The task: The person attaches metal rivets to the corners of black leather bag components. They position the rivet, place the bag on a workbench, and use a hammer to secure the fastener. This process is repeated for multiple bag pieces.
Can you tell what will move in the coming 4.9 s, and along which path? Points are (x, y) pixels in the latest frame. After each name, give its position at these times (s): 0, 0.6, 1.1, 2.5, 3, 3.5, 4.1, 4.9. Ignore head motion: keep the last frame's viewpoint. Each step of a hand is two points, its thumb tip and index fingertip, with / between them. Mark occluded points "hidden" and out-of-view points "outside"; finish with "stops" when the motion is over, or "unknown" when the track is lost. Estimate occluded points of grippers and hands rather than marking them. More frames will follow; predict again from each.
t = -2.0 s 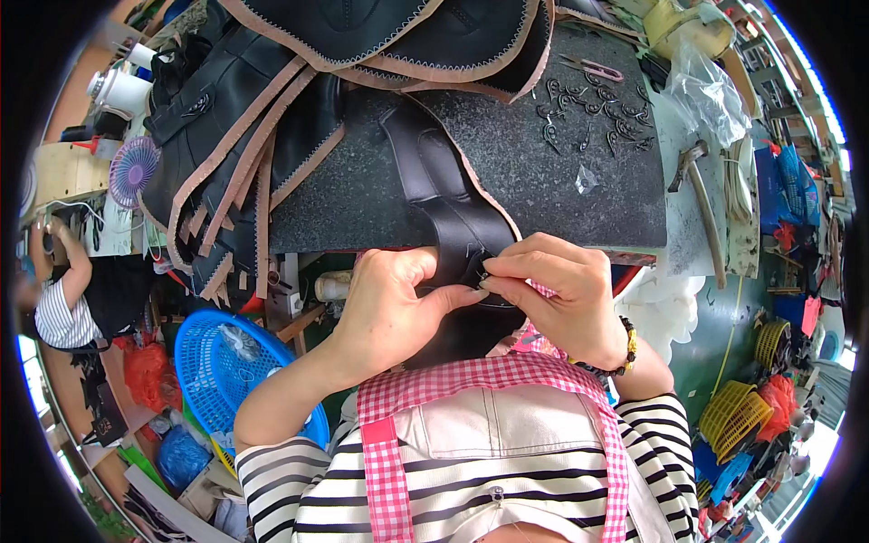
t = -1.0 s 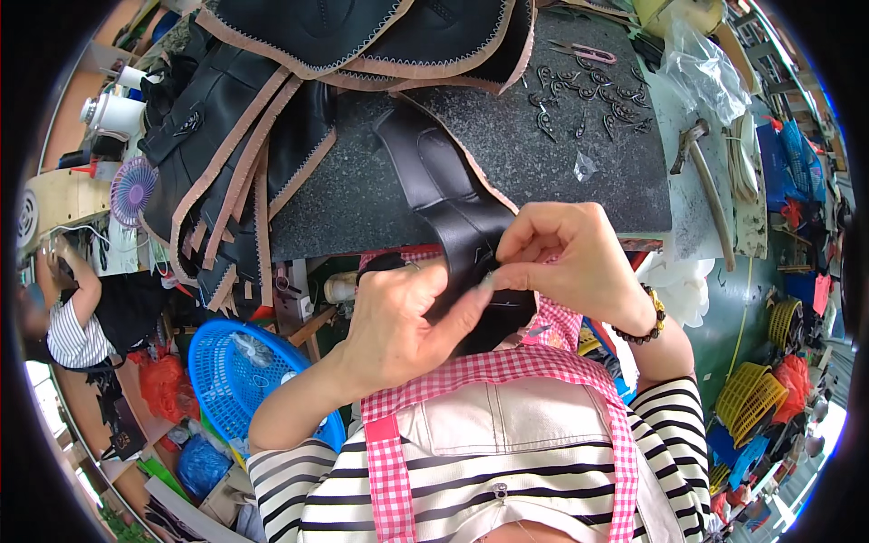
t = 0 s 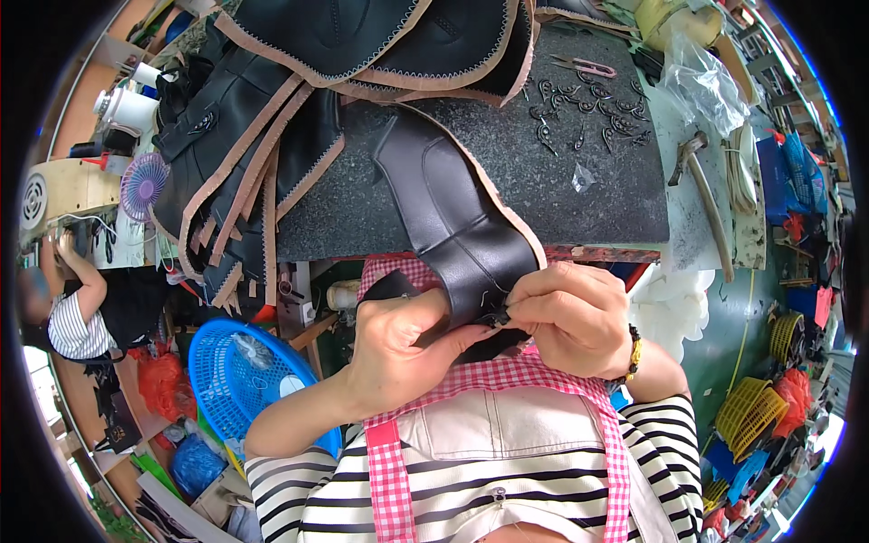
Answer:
black leather piece with tan trim: (478, 258) (481, 246) (429, 184) (443, 188) stops
left hand: (482, 328)/(477, 307) (480, 333)/(474, 309) (478, 242)/(489, 206) (452, 258)/(476, 218) (452, 261)/(475, 224) (455, 262)/(477, 227) (457, 256)/(478, 227) (463, 257)/(472, 235)
right hand: (513, 316)/(522, 312) (511, 313)/(523, 300) (513, 217)/(518, 205) (497, 217)/(512, 220) (494, 218)/(516, 219) (499, 221)/(520, 217) (480, 217)/(506, 218) (477, 218)/(509, 213)

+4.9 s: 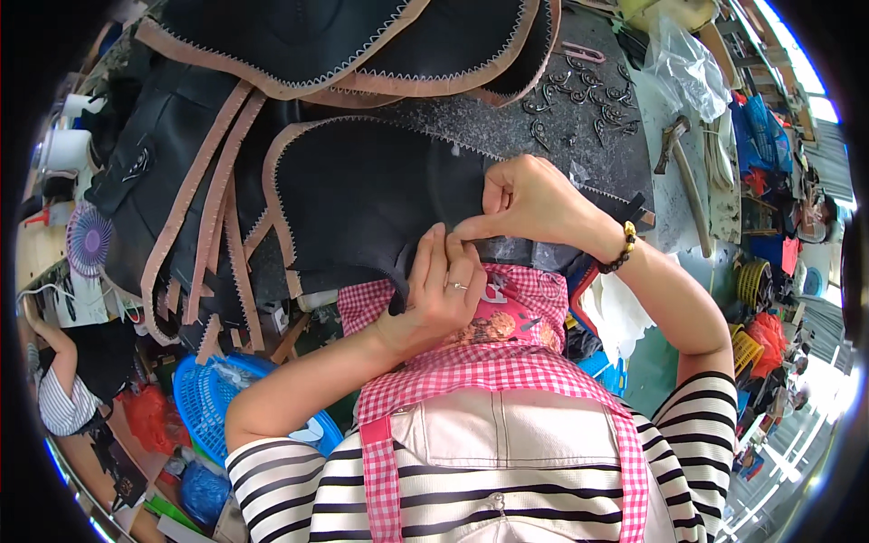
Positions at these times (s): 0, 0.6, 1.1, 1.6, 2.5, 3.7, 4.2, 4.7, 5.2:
black leather piece with tan trim: (418, 187) (455, 99) outside outside stops
small dark metal rivet ornament: hidden hidden (602, 132) (602, 132) (528, 139) (542, 201) (544, 190) (526, 199) (526, 232)
left hand: (456, 267)/(465, 243) outside unknown

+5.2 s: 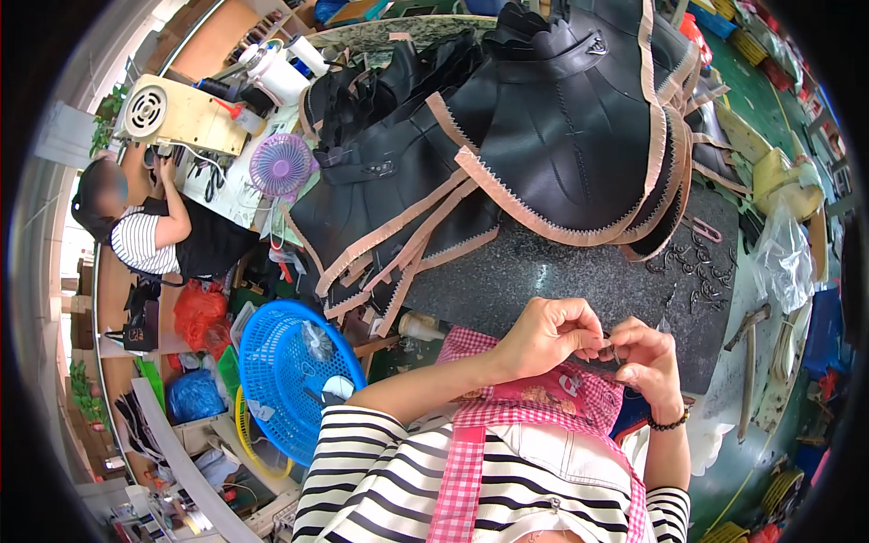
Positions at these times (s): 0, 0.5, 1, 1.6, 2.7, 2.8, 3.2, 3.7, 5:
black leather piece with tan trim: (570, 122) (570, 122) (570, 122) (570, 122) (570, 122) (570, 122) (570, 122) (570, 122) (615, 157)
black leather piece with tan trim: (380, 190) (380, 190) (380, 190) (380, 190) (380, 190) (380, 190) (374, 169) (236, 15) (658, 84)
stack of black leather pieces: (665, 163) (665, 163) (665, 163) (665, 163) (665, 163) (665, 163) (665, 163) (665, 163) (630, 176)
small dark metal rivet ornament: (608, 348) (609, 366) (598, 347) (605, 355) (596, 350) (620, 338) (644, 340) (646, 342) hidden
left hand: (600, 339)/(597, 340) (599, 359)/(596, 358) (583, 348)/(586, 343) (591, 362)/(597, 353) (574, 349)/(578, 335) (481, 229)/(465, 194) (353, 122)/(340, 119) unknown
right hand: (617, 372)/(612, 342) (611, 390)/(612, 364) (602, 368)/(611, 344) (612, 367)/(623, 358) (621, 329)/(615, 338) (643, 318)/(637, 328) (660, 320)/(660, 309) (658, 319)/(650, 323) (677, 167)/(666, 170)

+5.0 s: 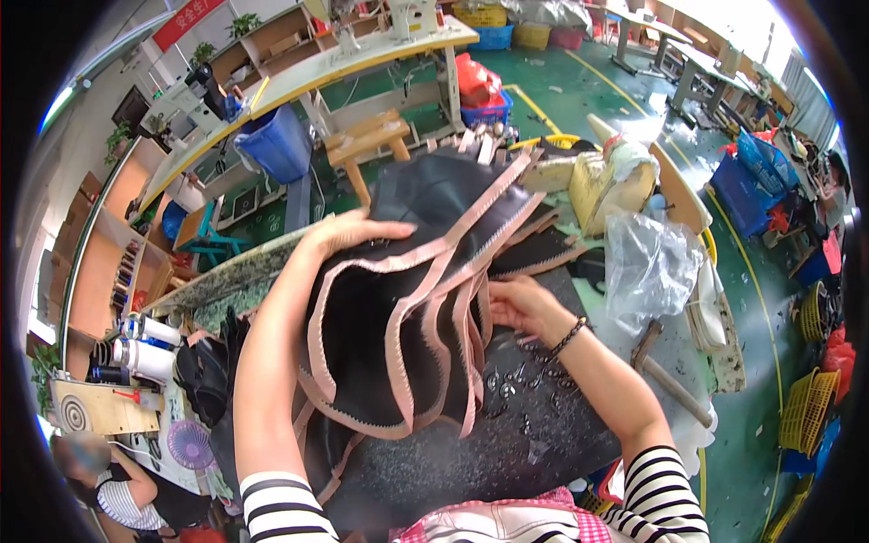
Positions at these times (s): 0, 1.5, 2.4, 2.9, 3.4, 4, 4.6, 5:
black leather piece with tan trim: (414, 326) (398, 335) stops
black leather piece with tan trim: (414, 224) (367, 265) stops
black leather piece with tan trim: hidden (280, 442) (399, 520) (407, 517) (424, 513) (433, 513) (437, 506) (444, 512)
small dark metal rivet ornament: hidden (422, 499) (407, 542) outside outside (434, 542) stops
left hand: (412, 233)/(398, 231) (286, 395)/(266, 386) outside outside outside/(411, 542) outside outside outside
right hand: (480, 283)/(476, 285) (430, 502)/(428, 494) (415, 540)/(410, 537) (417, 542)/(413, 532) (433, 542)/(417, 531) (441, 542)/(436, 532) outside outside/(441, 542)

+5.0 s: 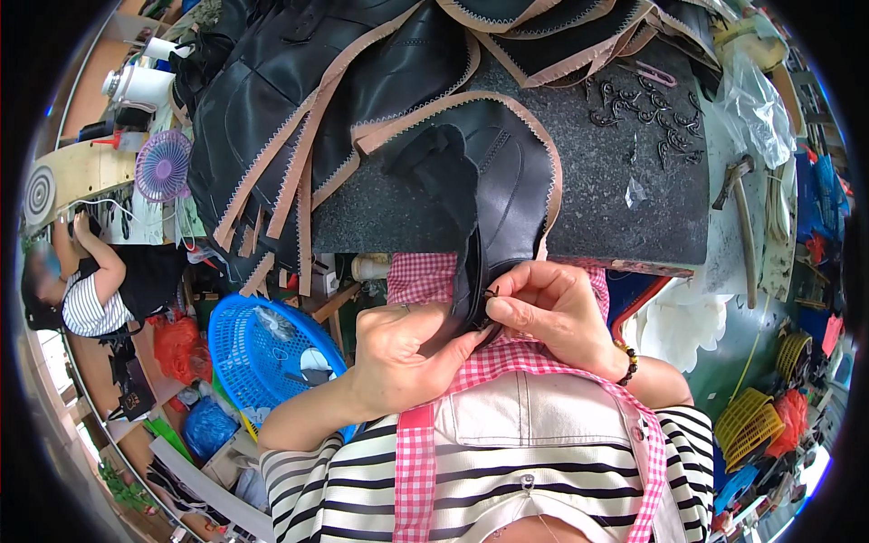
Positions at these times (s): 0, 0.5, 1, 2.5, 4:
black leather piece with tan trim: (500, 244) (497, 240) (478, 277) (478, 245) (501, 273)
left hand: (472, 332)/(472, 316) (475, 330)/(484, 306) (470, 324)/(476, 307) (435, 278)/(435, 258) (475, 304)/(481, 288)
right hand: (496, 302)/(491, 289) (499, 305)/(494, 290) (515, 277)/(494, 253) (539, 274)/(547, 272) (527, 316)/(517, 295)

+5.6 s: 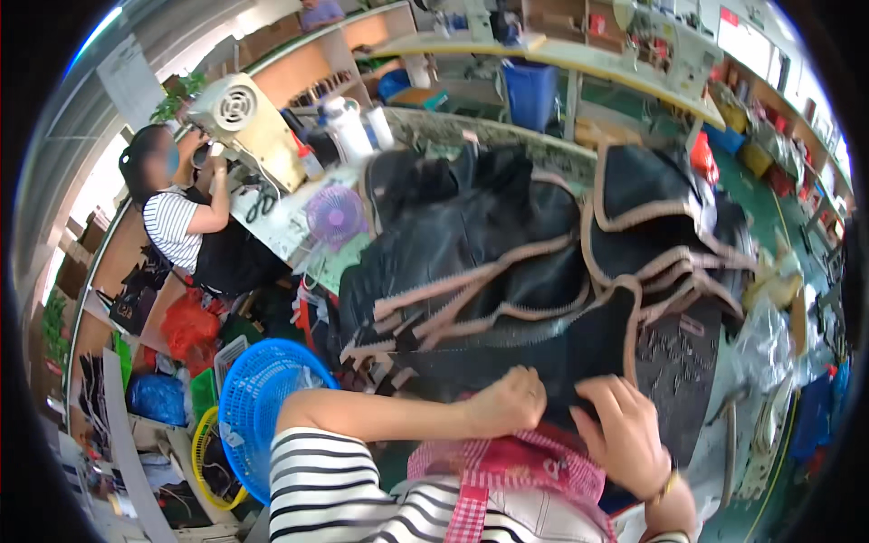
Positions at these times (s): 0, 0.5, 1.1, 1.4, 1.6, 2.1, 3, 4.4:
black leather piece with tan trim: (543, 360) (546, 371) (552, 367) (556, 366) (556, 370) (555, 362) (537, 369) (521, 372)
hammer with wooden handle: (730, 432) (730, 432) (730, 432) (735, 421) (737, 417) (589, 375) (563, 346) (548, 348)
left hand: (522, 399)/(532, 376) (512, 411)/(535, 388) (513, 411)/(539, 386) (514, 408)/(541, 384) (509, 410)/(539, 385) (511, 412)/(537, 388) (515, 414)/(539, 390) (511, 416)/(524, 394)
right hand: (590, 416)/(596, 406) (657, 372)/(655, 362) (610, 406)/(603, 386) (731, 423)/(742, 412) (735, 417)/(747, 409) (584, 400)/(578, 381) (561, 363)/(585, 368) (550, 367)/(572, 366)

